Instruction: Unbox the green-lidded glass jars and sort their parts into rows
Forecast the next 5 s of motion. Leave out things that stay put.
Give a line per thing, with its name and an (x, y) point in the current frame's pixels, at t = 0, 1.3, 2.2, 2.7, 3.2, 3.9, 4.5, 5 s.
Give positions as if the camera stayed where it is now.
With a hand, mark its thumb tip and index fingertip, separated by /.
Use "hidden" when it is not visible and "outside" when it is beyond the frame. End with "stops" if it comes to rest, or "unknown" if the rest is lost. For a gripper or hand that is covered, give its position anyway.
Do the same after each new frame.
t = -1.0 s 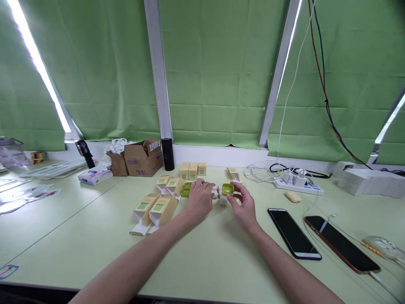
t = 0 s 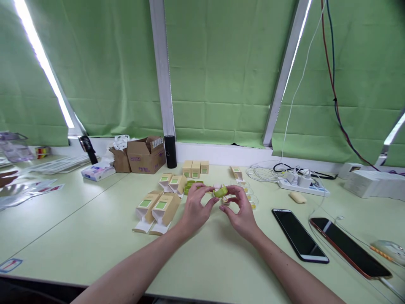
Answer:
green square jar lid: (221, 193) (224, 198) (222, 199) (221, 200) (221, 200) (222, 197) (220, 199) (221, 203)
left hand: (216, 196)/(215, 189) (216, 200)/(218, 193) (215, 198)/(218, 199) (213, 200)/(217, 202) (214, 200)/(217, 202) (219, 203)/(218, 190) (220, 204)/(221, 192) (220, 206)/(224, 196)
right hand: (222, 205)/(227, 189) (223, 204)/(225, 191) (221, 206)/(220, 191) (220, 207)/(219, 192) (219, 207)/(218, 193) (224, 204)/(223, 188) (226, 205)/(220, 195) (228, 201)/(221, 201)

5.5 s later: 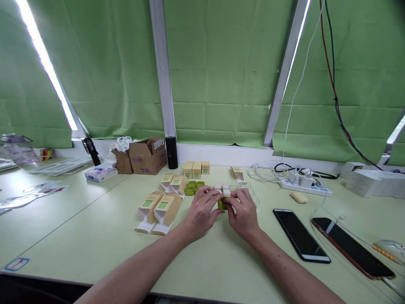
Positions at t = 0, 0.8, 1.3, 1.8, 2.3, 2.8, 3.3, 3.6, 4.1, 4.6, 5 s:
green square jar lid: (222, 203) (222, 202) (222, 201) (222, 200) (221, 200) (215, 194) (201, 181) (198, 179) (198, 179) (203, 182) (203, 184)
small yellow plastic piece: hidden hidden hidden (222, 202) (222, 202) (220, 199) hidden hidden hidden (210, 197) (210, 197)
left hand: (222, 207)/(226, 197) (221, 205)/(224, 195) (220, 205)/(223, 195) (219, 204)/(222, 194) (218, 204)/(222, 194) (214, 199)/(214, 187) (201, 186)/(198, 175) (199, 183)/(196, 176) (199, 182)/(195, 177) (201, 181)/(201, 187) (200, 183)/(202, 187)
right hand: (229, 201)/(223, 203) (228, 201)/(224, 205) (228, 200)/(224, 206) (227, 201)/(224, 206) (227, 202)/(224, 206) (226, 202)/(222, 206) (222, 198)/(220, 202) (213, 196)/(211, 198) (213, 196)/(210, 195) (209, 219)/(206, 219) (208, 225)/(205, 225)

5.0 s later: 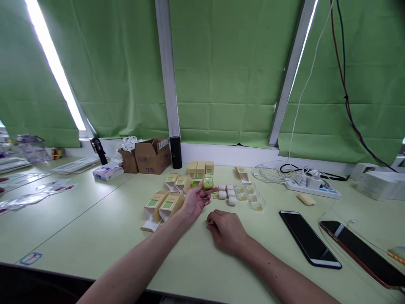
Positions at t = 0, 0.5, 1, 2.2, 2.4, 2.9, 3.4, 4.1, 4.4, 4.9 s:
green square jar lid: (208, 183) (207, 192) hidden (206, 199) hidden hidden hidden hidden hidden (204, 199)
left hand: (205, 183)/(206, 187) (204, 195)/(205, 198) unknown
right hand: (213, 225)/(210, 225) (215, 224)/(212, 222) (214, 223)/(211, 223) (219, 218)/(217, 219) (233, 206)/(230, 206) (234, 207)/(232, 200) (239, 203)/(230, 197) (237, 202)/(232, 194) (229, 208)/(227, 209) (219, 221)/(219, 220)

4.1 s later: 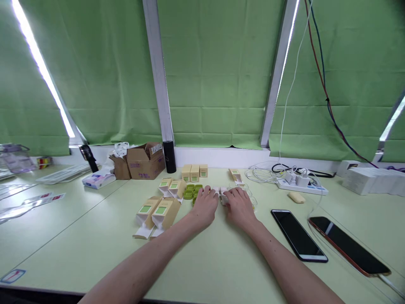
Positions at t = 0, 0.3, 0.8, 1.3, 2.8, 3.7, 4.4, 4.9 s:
tan carton with green label: (203, 171) (203, 171) (203, 171) (205, 171) (213, 200) (215, 211) stops
left hand: (211, 209)/(217, 201) (209, 206)/(215, 200) (200, 175)/(201, 169) (201, 176)/(203, 167) (207, 201)/(205, 194) (204, 213)/(210, 200) (201, 207)/(207, 201) (207, 216)/(209, 198)
right hand: (230, 204)/(225, 197) (222, 210)/(221, 212) (213, 224)/(212, 224) (212, 224)/(212, 222) (234, 184)/(233, 190) (226, 216)/(221, 208) (228, 207)/(223, 200) (229, 203)/(226, 199)

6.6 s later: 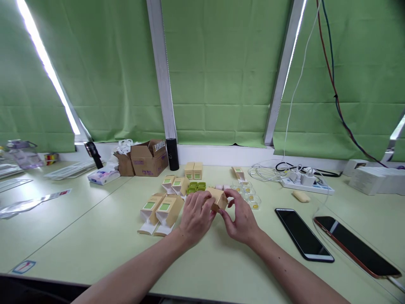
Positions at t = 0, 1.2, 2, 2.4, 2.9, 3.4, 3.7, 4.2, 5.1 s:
green-lidded glass jar: hidden hidden (216, 200) (215, 199) (214, 199) (214, 198) (214, 198) (218, 201) (224, 197)
left hand: (211, 207)/(216, 200) (210, 208)/(217, 195) (209, 206)/(218, 191) (210, 207)/(215, 187) (208, 206)/(213, 187) (209, 205)/(213, 187) (209, 206)/(212, 187) (212, 207)/(219, 191) (210, 205)/(215, 187)
right hand: (222, 210)/(224, 192) (226, 204)/(224, 192) (239, 197)/(231, 187) (239, 199)/(227, 190) (230, 199)/(223, 192) (230, 202)/(223, 195) (226, 206)/(220, 196) (222, 201)/(219, 201) (232, 191)/(230, 194)

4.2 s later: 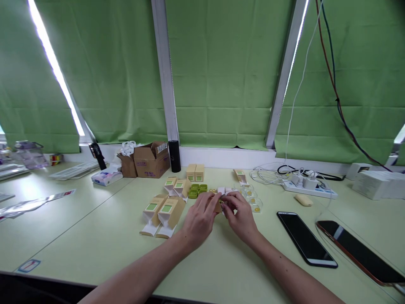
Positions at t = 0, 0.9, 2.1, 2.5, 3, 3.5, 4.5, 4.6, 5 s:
tan carton with green label: (218, 204) (215, 201) (207, 193) (209, 195) (217, 200) (221, 193) stops
green-lidded glass jar: (220, 203) (226, 199) (225, 219) stops
left hand: (214, 210)/(221, 193) (212, 207)/(217, 189) (203, 191)/(204, 187) (204, 192)/(208, 191) (209, 194)/(211, 187) (217, 208)/(215, 189) stops
right hand: (224, 203)/(221, 203) (234, 193)/(232, 196) (227, 211)/(225, 213) (225, 208)/(223, 205) (223, 203)/(221, 201) (226, 197)/(223, 197) (224, 200)/(223, 198) stops

